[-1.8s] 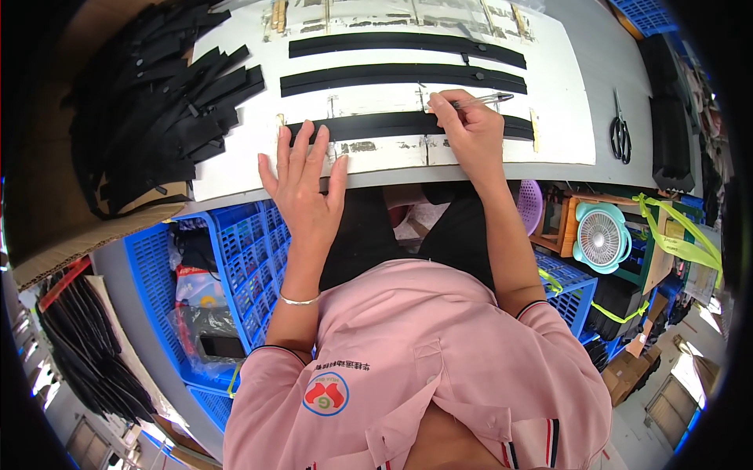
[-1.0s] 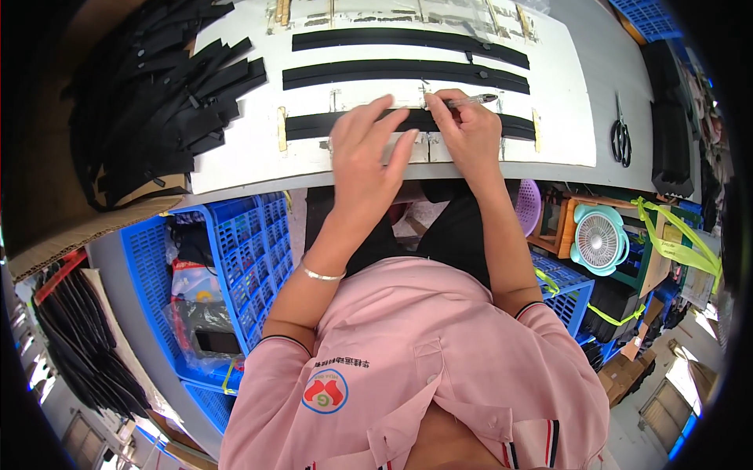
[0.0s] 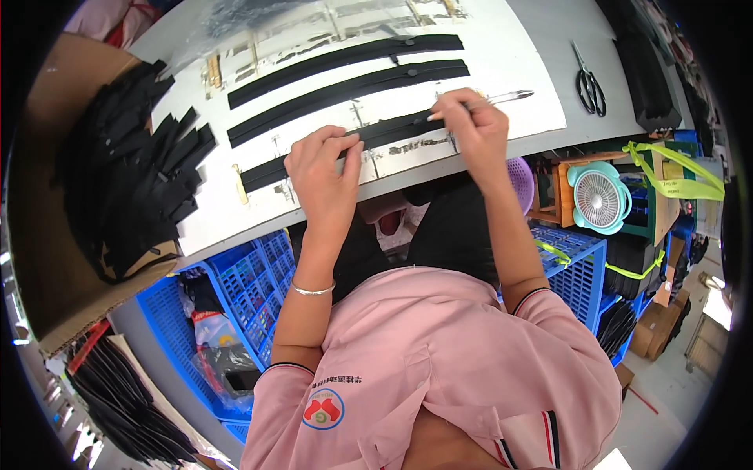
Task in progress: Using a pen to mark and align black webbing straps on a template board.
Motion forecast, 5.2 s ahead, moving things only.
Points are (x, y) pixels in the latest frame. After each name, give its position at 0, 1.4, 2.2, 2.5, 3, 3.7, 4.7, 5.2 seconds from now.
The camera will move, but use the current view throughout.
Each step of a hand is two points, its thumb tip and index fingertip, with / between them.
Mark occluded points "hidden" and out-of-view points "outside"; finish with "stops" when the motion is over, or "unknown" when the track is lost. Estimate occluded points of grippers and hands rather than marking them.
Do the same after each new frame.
clear ballpoint pen: (489, 101) (467, 104) (504, 102) (498, 102) (505, 109) (451, 163) (462, 168) (468, 168)
black zipper strap: (362, 137) (370, 134) (336, 60) stops
black zipper strap: hidden hidden hidden hidden (221, 162) (311, 131) (336, 129) (344, 128)
black zipper strap: hidden hidden hidden hidden hidden hidden (255, 128) (271, 132)
left hand: (358, 148)/(354, 142) (431, 125)/(432, 117) (349, 81)/(344, 65) (201, 157)/(195, 141) (328, 120)/(329, 112) (349, 124)/(342, 106) (391, 144)/(378, 126) (374, 148)/(364, 109)
right hand: (440, 103)/(434, 107) (442, 109)/(445, 114) (470, 101)/(464, 108) (467, 99)/(461, 105) (471, 95)/(462, 85) (441, 142)/(440, 124) (449, 150)/(451, 132) (449, 149)/(453, 132)

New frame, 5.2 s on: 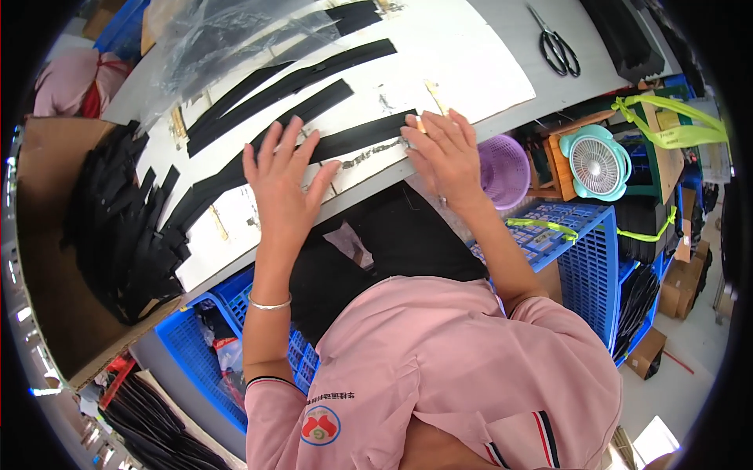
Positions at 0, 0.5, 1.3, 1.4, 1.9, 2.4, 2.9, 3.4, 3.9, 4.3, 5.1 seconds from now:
clear ballpoint pen: (433, 164) (460, 149) (428, 154) (359, 150) (279, 157) (276, 169) (356, 114) (355, 132) (349, 132) (343, 133) (430, 87)
black zipper strap: (300, 153) (327, 166) (303, 167) (303, 167) (297, 170) (299, 168) (308, 167) (320, 157) stops
black zipper strap: (241, 168) (251, 151) stops
left hand: (333, 165)/(315, 130) (314, 224)/(282, 195) (280, 224)/(250, 197) (281, 224)/(249, 200) (284, 221)/(251, 199) (281, 221)/(251, 196) (279, 226)/(251, 202) (279, 220)/(249, 195) (319, 173)/(314, 167) (321, 173)/(315, 166) (323, 168)/(319, 161)
right hand: (412, 149)/(409, 131) (442, 131)/(438, 114) (385, 128)/(374, 107) (314, 157)/(306, 144) (253, 180)/(263, 177) (258, 192)/(263, 189) (315, 131)/(320, 136) (323, 139)/(326, 138) (323, 141)/(328, 137) (321, 145)/(328, 148) (397, 92)/(395, 103)

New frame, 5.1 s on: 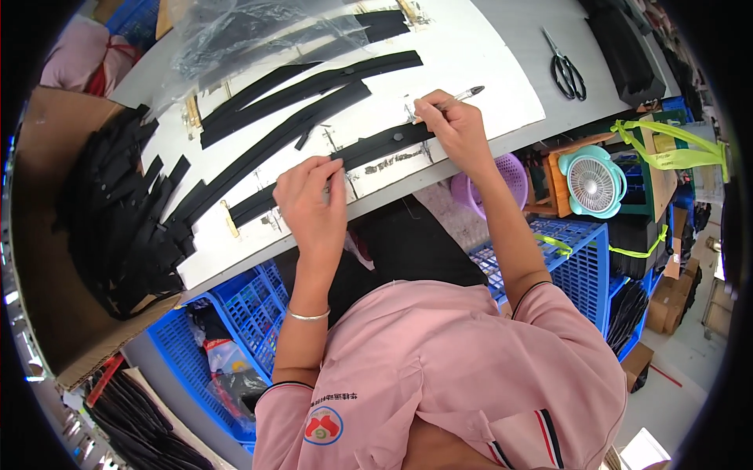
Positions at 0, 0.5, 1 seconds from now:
clear ballpoint pen: (451, 102) (434, 112) (428, 111)
left hand: (342, 172)/(339, 165) (406, 143)/(403, 136) (404, 141)/(401, 133)
right hand: (419, 104)/(416, 114) (410, 109)/(416, 119) (410, 118)/(416, 124)

